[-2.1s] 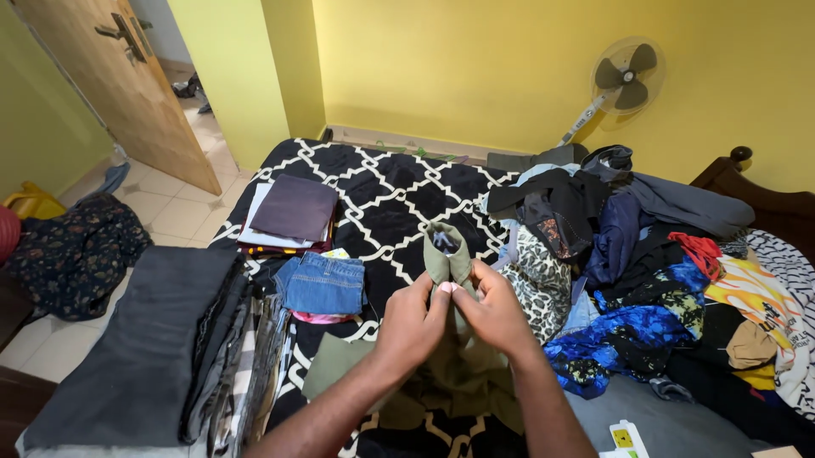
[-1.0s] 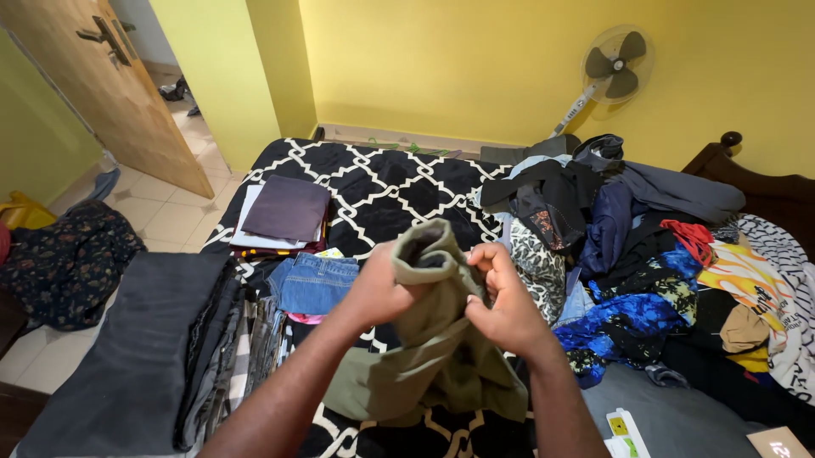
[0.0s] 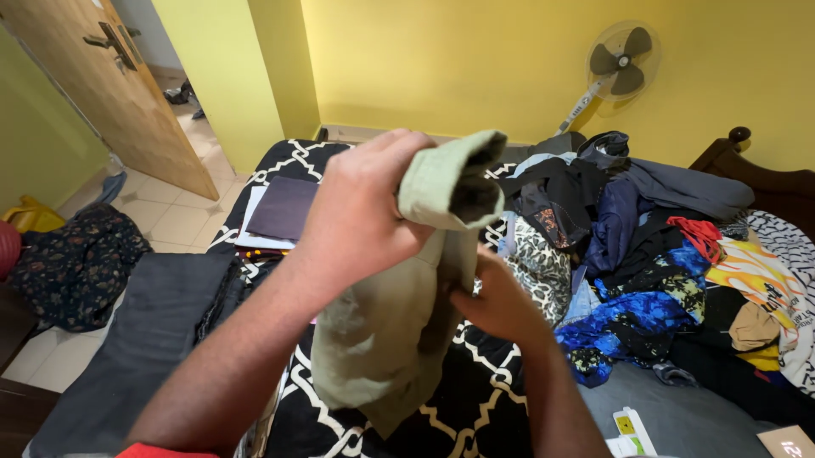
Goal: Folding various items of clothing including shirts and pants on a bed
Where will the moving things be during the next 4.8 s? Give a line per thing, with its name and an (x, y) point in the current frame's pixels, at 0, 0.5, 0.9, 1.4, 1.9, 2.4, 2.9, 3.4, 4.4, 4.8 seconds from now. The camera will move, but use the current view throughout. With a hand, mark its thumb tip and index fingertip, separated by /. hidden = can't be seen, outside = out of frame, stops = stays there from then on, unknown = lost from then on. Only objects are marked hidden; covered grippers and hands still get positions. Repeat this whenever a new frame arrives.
olive green long-sleeved shirt: (395, 305) (381, 257) (371, 213) (383, 197) (427, 227) (412, 314) (409, 309) (409, 322) (424, 312) (422, 315)
left hand: (426, 204)/(441, 162) (406, 112)/(397, 95) (333, 46)/(302, 8) (286, 103)/(237, 49) (381, 64)/(369, 48) (398, 261)/(378, 240) (373, 413)/(367, 410) (346, 448)/(333, 430) (400, 418)/(405, 419) (429, 440)/(432, 430)
right hand: (461, 290)/(444, 270) (414, 358)/(416, 332) (566, 317)/(560, 299) unknown

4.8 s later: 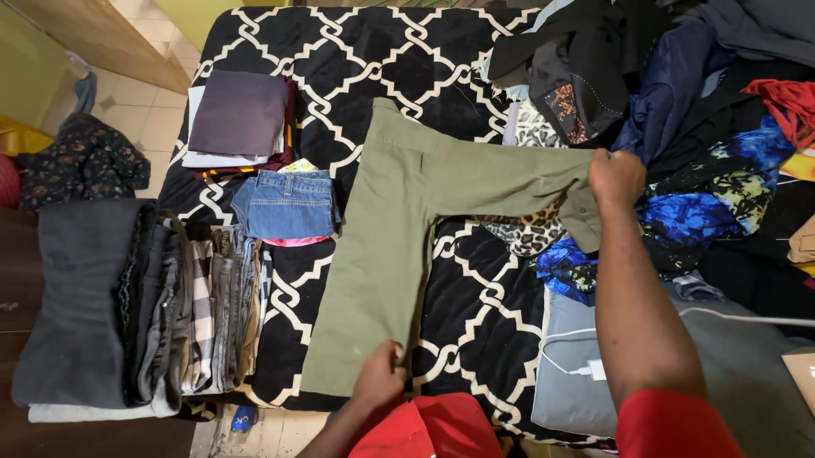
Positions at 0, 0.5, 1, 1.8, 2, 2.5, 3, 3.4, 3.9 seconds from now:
olive green long-sleeved shirt: (386, 242) (385, 239) (386, 219) (386, 239) (382, 238) (379, 249) (377, 251) (371, 244) (374, 230)
left hand: (395, 368)/(399, 357) (397, 353)/(405, 356) (403, 265)/(418, 270) (364, 339)/(351, 299) (350, 338)/(358, 313) (343, 323)/(343, 319) (354, 322)/(361, 312) (352, 296)/(362, 266) (363, 247)/(372, 206)
right hand: (606, 154)/(606, 172) (572, 177)/(598, 177) (371, 296)/(370, 282) (375, 332)/(381, 313) (361, 328)/(376, 317) (368, 357)/(376, 351) (398, 330)/(391, 326) (422, 259)/(410, 263) (432, 190)/(418, 192)

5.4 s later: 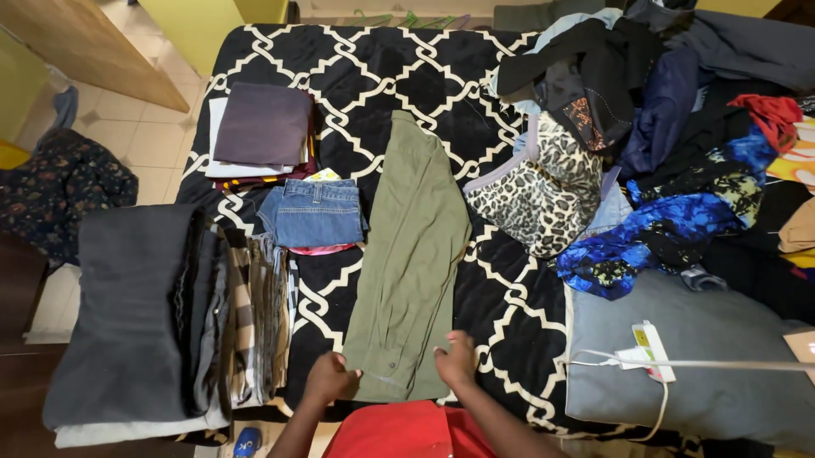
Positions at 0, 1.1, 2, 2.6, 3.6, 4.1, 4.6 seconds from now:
olive green long-sleeved shirt: (410, 261) (415, 287) (422, 268) (419, 240) stops
left hand: (361, 372)/(346, 369) (381, 404)/(387, 391) (433, 317)/(440, 328) (409, 302)/(382, 268) (386, 279)/(380, 285) (376, 310)/(363, 311) (370, 309)/(369, 313)
right hand: (437, 348)/(447, 339) (453, 426)/(447, 404) (468, 354)/(465, 342) (462, 302)/(466, 299) (464, 309)/(466, 311) (475, 300)/(478, 302) (476, 306)/(476, 306)

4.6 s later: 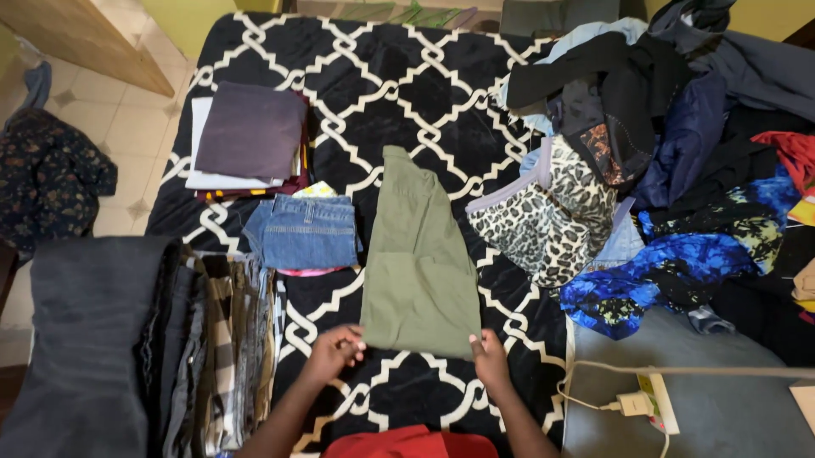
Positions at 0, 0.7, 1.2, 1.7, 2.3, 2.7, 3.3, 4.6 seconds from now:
olive green long-sleeved shirt: (419, 265) (416, 265) (423, 278) (415, 306) (414, 307) (415, 311) (414, 309) (420, 284)
left hand: (363, 342)/(362, 346) (364, 331)/(358, 328) (384, 325)/(380, 322) (409, 363)/(412, 344) (388, 354)/(389, 328) (350, 372)/(353, 341) (363, 341)/(394, 328) (379, 277)/(370, 277)
right hand: (474, 336)/(474, 336) (464, 345)/(476, 333) (465, 333)/(469, 329) (455, 363)/(454, 363) (449, 349)/(442, 329) (484, 377)/(485, 347) (473, 353)/(449, 330) (466, 282)/(473, 284)

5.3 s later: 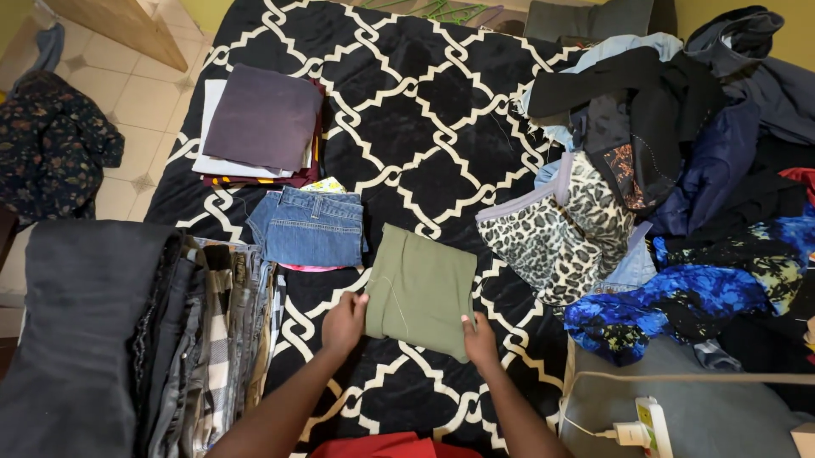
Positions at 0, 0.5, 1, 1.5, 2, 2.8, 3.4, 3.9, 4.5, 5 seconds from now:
olive green long-sleeved shirt: (420, 291) (422, 289) (422, 288) (420, 292) (424, 301) (428, 327) (425, 330) (429, 330) (435, 331) (418, 348)
left hand: (368, 300)/(360, 306) (373, 327)/(368, 311) (373, 329)/(369, 321) (360, 301)/(362, 295) (376, 292)/(368, 297) (390, 355)/(388, 343) (383, 355)/(383, 352) (388, 345)/(390, 342) (410, 349)/(416, 330) (358, 389)/(376, 353)
right hand: (467, 317)/(469, 313) (470, 308)/(467, 305) (475, 305)/(467, 304) (468, 315)/(468, 318) (447, 334)/(451, 322) (455, 357)/(459, 338) (387, 375)/(389, 370) (462, 457)/outside (435, 403)/(435, 433) (430, 406)/(403, 394)

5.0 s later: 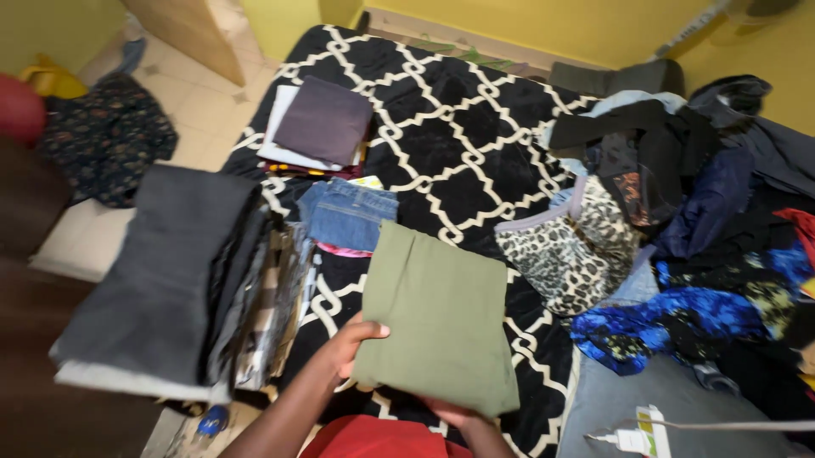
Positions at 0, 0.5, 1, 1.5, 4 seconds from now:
olive green long-sleeved shirt: (437, 318) (337, 354) (392, 360) (400, 183) (340, 121)
left hand: (386, 334)/(401, 312) (284, 382)/(290, 347) (346, 352)/(358, 331) (375, 192)/(373, 174) unknown
right hand: (443, 372)/(418, 362) (419, 347)/(392, 332) (443, 364)/(436, 336) (488, 316)/(475, 313) unknown

